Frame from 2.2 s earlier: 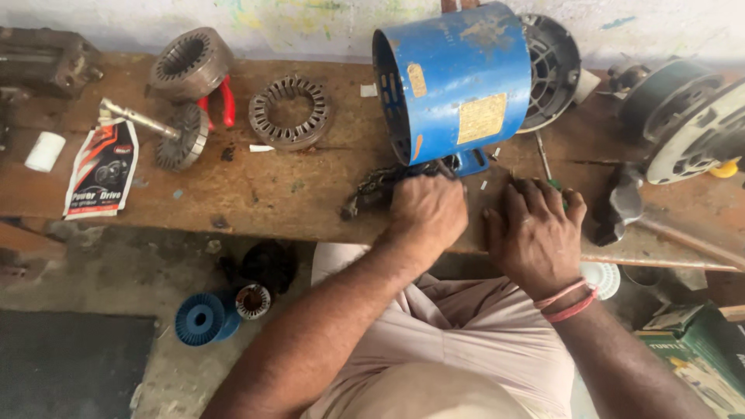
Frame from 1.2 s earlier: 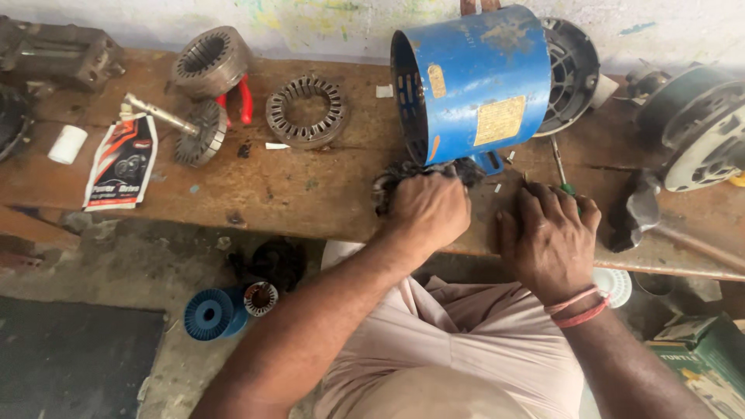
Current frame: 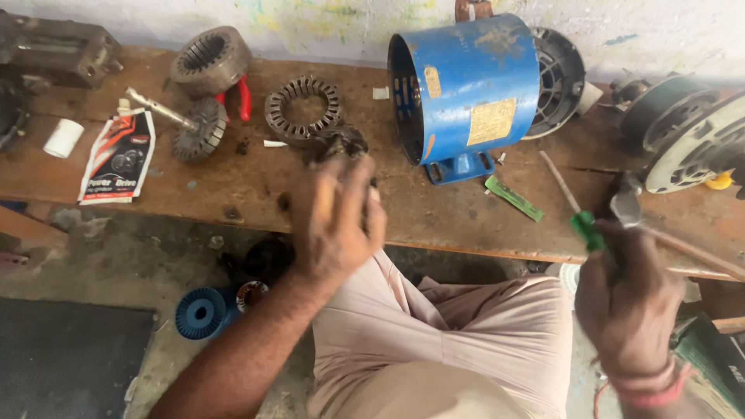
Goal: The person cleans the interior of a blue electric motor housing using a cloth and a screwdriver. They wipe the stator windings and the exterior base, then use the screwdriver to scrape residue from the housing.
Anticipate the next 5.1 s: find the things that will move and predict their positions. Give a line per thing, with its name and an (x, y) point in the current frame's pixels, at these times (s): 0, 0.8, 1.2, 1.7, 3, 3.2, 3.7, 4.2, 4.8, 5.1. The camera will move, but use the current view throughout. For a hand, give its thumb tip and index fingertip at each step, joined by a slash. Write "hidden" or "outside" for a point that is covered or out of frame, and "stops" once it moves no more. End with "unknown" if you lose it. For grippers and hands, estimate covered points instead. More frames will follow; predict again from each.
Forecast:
green-handled screwdriver: (579, 215) (481, 217) (464, 205) (474, 202) (458, 213) (459, 206) (461, 204) (453, 201) (461, 204) (469, 193)
left hand: (380, 205)/(377, 169) (472, 229)/(469, 196) (468, 218)/(456, 177) (467, 223)/(457, 174) (463, 216)/(465, 188) (467, 213)/(466, 181) (456, 221)/(464, 195) (454, 228)/(460, 192) (467, 232)/(461, 179) (465, 223)/(461, 172)
right hand: (588, 250)/(585, 230) (477, 237)/(469, 206) (478, 218)/(465, 188) (478, 216)/(467, 184) (449, 250)/(460, 211) (444, 250)/(457, 213) (450, 239)/(456, 215) (453, 235)/(457, 226) (475, 217)/(472, 212) (491, 208)/(484, 210)

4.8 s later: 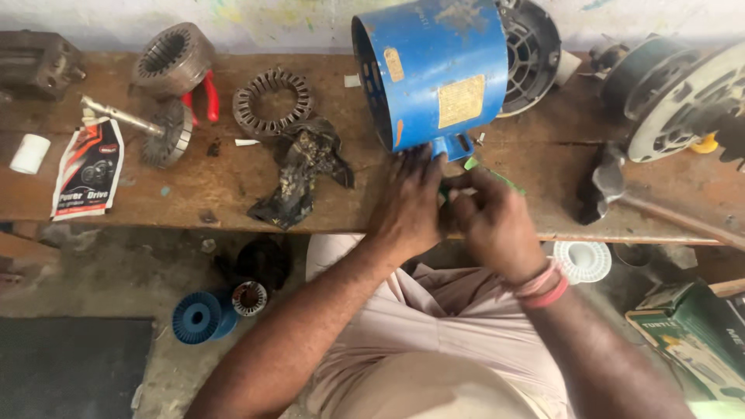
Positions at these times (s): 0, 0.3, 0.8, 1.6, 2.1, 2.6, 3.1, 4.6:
dirty dark cloth: (300, 172) (300, 172) (310, 167) (441, 176) (444, 155) (443, 171) (451, 150) (530, 187)
green-handled screwdriver: (445, 192) (453, 179) (539, 191) (538, 176) stops
blue motor housing: (431, 76) (431, 76) (431, 76) (431, 76) (431, 76) (431, 76) (431, 76) (446, 101)
round black ribbed end cover: (525, 58) (525, 58) (525, 58) (525, 58) (525, 58) (525, 58) (525, 58) (405, 43)
left hand: (454, 220)/(444, 165) (451, 211)/(443, 159) (312, 172)/(307, 159) (375, 179)/(371, 167) (385, 181)/(381, 173) (385, 186)/(381, 183) (385, 180)/(381, 176) (385, 158)/(389, 128)
right hand: (458, 206)/(455, 201) (475, 195)/(469, 197) (538, 215)/(542, 204) (445, 166)/(450, 149) (402, 185)/(406, 147) (448, 182)/(435, 165) (407, 185)/(409, 159) (523, 73)/(525, 58)

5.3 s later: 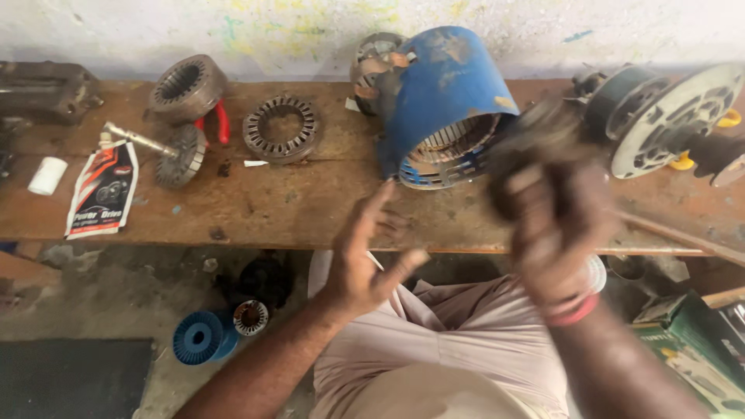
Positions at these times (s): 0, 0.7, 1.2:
dirty dark cloth: (533, 157) (329, 179) (337, 171)
green-handled screwdriver: (526, 184) (528, 181) (471, 222)
left hand: (416, 256)/(386, 191) (371, 204)/(339, 160) (348, 185)/(331, 147)
right hand: (520, 180)/(558, 158) (529, 206)/(536, 179) (482, 242)/(478, 219)

